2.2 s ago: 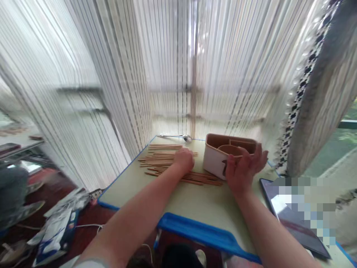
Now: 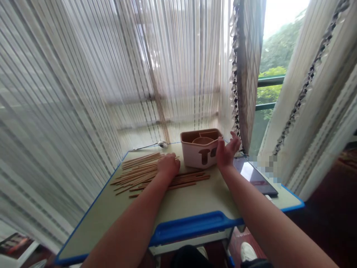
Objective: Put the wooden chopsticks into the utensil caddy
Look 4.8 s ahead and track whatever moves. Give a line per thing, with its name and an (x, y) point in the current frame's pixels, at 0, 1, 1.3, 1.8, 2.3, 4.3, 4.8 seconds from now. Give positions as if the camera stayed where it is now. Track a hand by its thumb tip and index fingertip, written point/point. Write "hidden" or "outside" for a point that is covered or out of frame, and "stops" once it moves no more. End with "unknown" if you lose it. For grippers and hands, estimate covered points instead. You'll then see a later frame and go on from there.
brown and white utensil caddy: (201, 148) (197, 148) (196, 146) (197, 147) (197, 148) (191, 145) (191, 149)
wooden chopstick: hidden hidden hidden (167, 153) (181, 141) (229, 112) (217, 118)
left hand: (177, 159)/(175, 158) (193, 170)/(191, 171) (195, 161)/(193, 162) (189, 156)/(189, 154) (180, 149)/(172, 139) (182, 158)/(175, 145) (177, 152)/(174, 155)
right hand: (221, 138)/(228, 133) (215, 139)/(218, 137) (209, 144)/(210, 139) (210, 142)/(210, 146) (216, 138)/(215, 144) (211, 143)/(217, 143) (212, 145)/(215, 146)

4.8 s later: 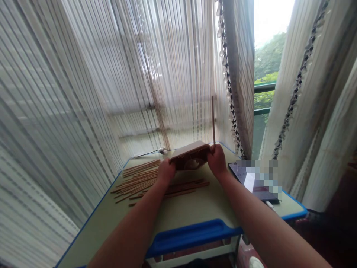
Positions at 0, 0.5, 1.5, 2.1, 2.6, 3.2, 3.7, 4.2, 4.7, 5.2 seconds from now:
brown and white utensil caddy: (190, 156) (194, 152) (191, 153) (190, 155) (188, 155) (188, 153) (182, 149) (184, 152) (185, 152) (185, 155)
wooden chopstick: (214, 125) (220, 128) (218, 127) (217, 126) (244, 160) (220, 127) (215, 146) (212, 155) (214, 153) (215, 155)
left hand: (177, 159)/(173, 162) (180, 155)/(173, 156) (174, 155)/(171, 156) (173, 158)/(171, 159) (171, 157)/(169, 159) (170, 156)/(169, 158) (167, 157)/(167, 158) stops
right hand: (210, 151)/(213, 152) (211, 151)/(215, 151) (210, 148)/(213, 150) (213, 145)/(212, 150) (202, 149)/(201, 149) (206, 147)/(207, 145) (195, 164)/(199, 144) (207, 157)/(203, 153) (217, 157)/(212, 157) (222, 157)/(214, 157)

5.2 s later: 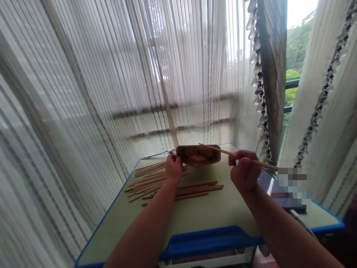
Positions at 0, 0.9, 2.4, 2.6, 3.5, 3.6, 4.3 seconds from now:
wooden chopstick: (234, 156) (237, 158) hidden (206, 150) (194, 150) (187, 155) (205, 146)
left hand: (179, 157)/(178, 158) (177, 156)/(177, 158) (183, 156)/(181, 159) (178, 156)/(177, 159) (183, 156)/(184, 164) (184, 159)/(185, 165) (203, 185)/(201, 184)
right hand: (243, 158)/(233, 159) (244, 161)/(234, 159) (209, 159)/(205, 153) (213, 157)/(216, 143) (206, 166)/(209, 145) (207, 165)/(210, 147) (210, 159)/(218, 147)

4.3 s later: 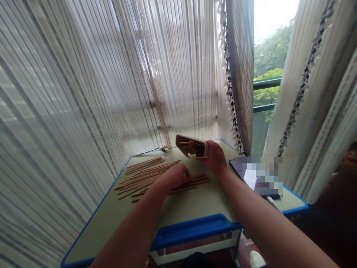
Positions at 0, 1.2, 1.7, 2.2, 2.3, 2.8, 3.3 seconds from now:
wooden chopstick: (194, 142) (206, 144) (206, 144) (207, 144) (207, 144) hidden hidden
wooden chopstick: (176, 184) (173, 151) (166, 145) (170, 144) (170, 144) (175, 146) hidden
left hand: (191, 179)/(190, 179) (167, 149)/(167, 152) (157, 144)/(157, 149) (166, 144)/(166, 149) (166, 145)/(166, 149) (175, 149)/(175, 149) (194, 170)/(193, 169)

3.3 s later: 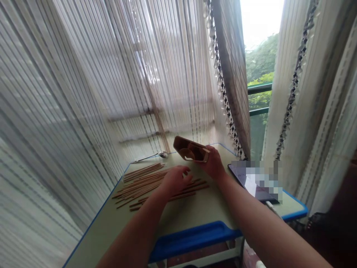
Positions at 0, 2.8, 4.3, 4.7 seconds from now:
wooden chopstick: hidden (171, 157) (168, 156) (165, 151)
left hand: (191, 176)/(191, 174) (166, 157)/(145, 148) (157, 155)/(141, 151) (150, 153)/(134, 153)

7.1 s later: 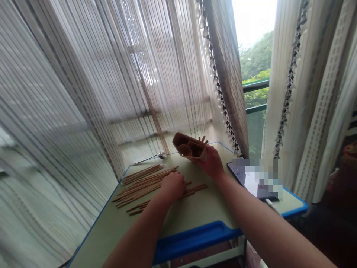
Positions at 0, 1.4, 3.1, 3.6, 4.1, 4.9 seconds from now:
wooden chopstick: (161, 197) (170, 173) (173, 180) (174, 181) (179, 180) (174, 171)
left hand: (183, 183)/(183, 184) (179, 168)/(182, 156) (187, 175)/(193, 167) (189, 174)/(195, 168) (193, 177)/(195, 170) (183, 170)/(187, 165)

